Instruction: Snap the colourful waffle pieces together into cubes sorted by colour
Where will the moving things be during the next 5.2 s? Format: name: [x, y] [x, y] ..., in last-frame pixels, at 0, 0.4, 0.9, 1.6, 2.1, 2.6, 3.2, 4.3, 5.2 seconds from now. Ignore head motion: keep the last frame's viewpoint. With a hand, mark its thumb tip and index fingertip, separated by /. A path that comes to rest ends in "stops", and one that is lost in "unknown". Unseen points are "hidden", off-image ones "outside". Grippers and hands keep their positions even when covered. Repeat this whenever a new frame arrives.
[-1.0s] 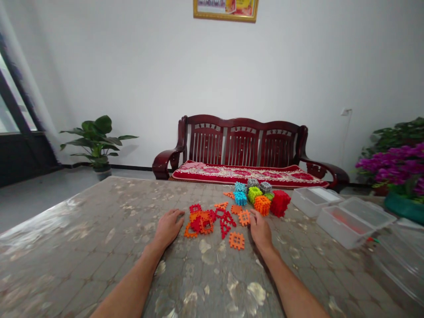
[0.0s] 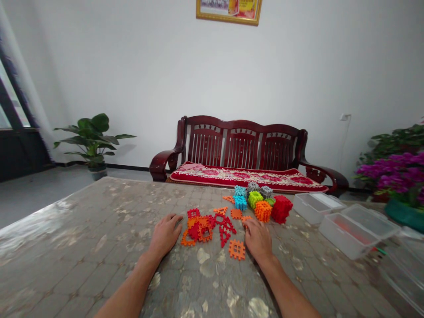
orange grid square piece: [237, 250] [237, 250] [237, 250] [235, 249] [246, 228] [246, 226] hidden hidden hidden
right hand: [249, 229]/[242, 225] [237, 224]/[235, 216] [247, 229]/[242, 222] [234, 260]/[234, 240] [246, 235]/[244, 223] [246, 224]/[246, 215] [244, 219]/[248, 216] [221, 210]/[216, 205] [233, 224]/[231, 210]

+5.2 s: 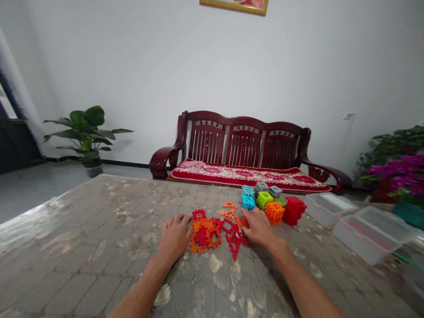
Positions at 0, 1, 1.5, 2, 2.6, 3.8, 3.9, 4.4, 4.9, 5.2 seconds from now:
orange solid square piece: [242, 222] [253, 217] [256, 217] [256, 217] [256, 217] [256, 217] [256, 217] hidden hidden hidden
orange grid square piece: [213, 236] [213, 236] [213, 236] [213, 238] [222, 231] [230, 228] [232, 225] [256, 215] stops
left hand: [188, 226]/[191, 217] [189, 226]/[192, 218] [203, 237]/[201, 224] [204, 242]/[206, 231] [199, 235]/[206, 231] [183, 220]/[187, 217] [183, 220]/[187, 217] [184, 221]/[189, 217] [184, 222]/[190, 219] [188, 224]/[193, 219]
right hand: [244, 226]/[240, 211] [255, 221]/[249, 214] [219, 228]/[214, 217] [214, 237]/[211, 220] [226, 227]/[219, 223] [232, 236]/[230, 218] [235, 230]/[235, 212] [259, 217]/[265, 206] [252, 217]/[252, 210] [220, 228]/[218, 216]

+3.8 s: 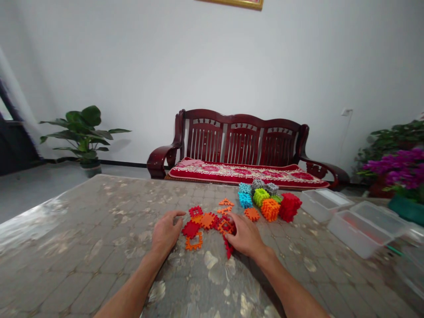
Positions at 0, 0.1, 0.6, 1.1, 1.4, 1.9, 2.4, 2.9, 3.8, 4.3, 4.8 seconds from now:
orange solid square piece: [207, 221] [207, 221] [207, 221] [207, 221] [207, 221] [207, 220] [243, 210] [252, 212] stops
orange grid square piece: [225, 225] [228, 222] [252, 212] [250, 212] [251, 214] [251, 214] hidden hidden hidden hidden hidden
red solid square piece: [191, 230] [191, 230] [191, 230] [191, 230] [191, 230] [194, 232] [193, 231] [193, 232] [187, 223] [184, 220] [183, 219]
left hand: [179, 218]/[184, 215] [179, 219]/[184, 215] [180, 219]/[185, 215] [181, 220]/[186, 217] [184, 222]/[190, 218] [191, 226]/[196, 222] [187, 222]/[192, 220] [187, 222]/[192, 221] [190, 225]/[191, 224] [187, 218]/[188, 223] [182, 216]/[186, 213]
right hand: [228, 233]/[226, 215] [230, 227]/[231, 210] [254, 214]/[261, 203] [248, 214]/[248, 207] [216, 226]/[214, 214] [209, 227]/[207, 215] [243, 215]/[249, 204] [254, 215]/[262, 205] [202, 227]/[197, 223] [203, 221]/[202, 223] [198, 221]/[199, 223]

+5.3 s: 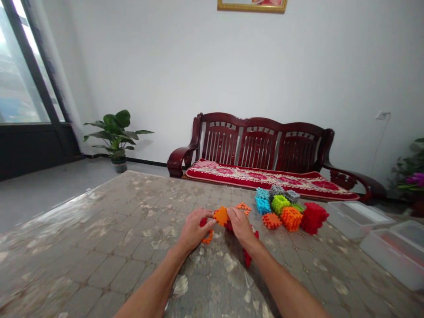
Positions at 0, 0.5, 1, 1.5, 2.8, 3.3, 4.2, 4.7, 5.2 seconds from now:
light orange solid square piece: [221, 216] [220, 219] [242, 213] [293, 210] [292, 213] [292, 213] [292, 213] [292, 213] hidden
orange square frame piece: [207, 237] [207, 237] [207, 237] [207, 237] [207, 236] [222, 230] [222, 216] [227, 220] [294, 212]
left hand: [213, 221]/[214, 217] [214, 218]/[213, 226] [211, 214]/[214, 219] [202, 213]/[204, 213] [192, 209]/[195, 206] [205, 211]/[209, 214] [221, 219]/[214, 219] [225, 222]/[218, 221] [203, 211]/[204, 208]
right hand: [227, 208]/[225, 218] [222, 228]/[222, 211] [245, 223]/[245, 210] [295, 215]/[301, 205] [213, 243]/[211, 232] [228, 224]/[224, 232] [225, 229]/[230, 215] [230, 229]/[228, 213] [294, 213]/[306, 205]

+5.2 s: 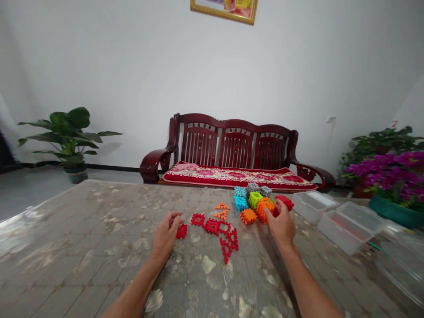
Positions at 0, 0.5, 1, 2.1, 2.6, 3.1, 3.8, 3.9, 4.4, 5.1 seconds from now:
red solid square piece: [181, 231] [181, 231] [182, 231] [199, 234] stops
orange triangle piece: [221, 215] [221, 215] [221, 215] [217, 216] [221, 216] [245, 212] [246, 214] stops
left hand: [180, 216]/[181, 214] [179, 220]/[181, 217] [178, 224]/[181, 219] stops
right hand: [266, 207]/[276, 198] [269, 208]/[278, 199] [263, 209]/[264, 201] [225, 216]/[218, 212] [229, 218]/[222, 215] [251, 214]/[248, 204] [253, 213]/[249, 206] [244, 213]/[239, 207] [226, 210]/[220, 207] [224, 215]/[217, 211]

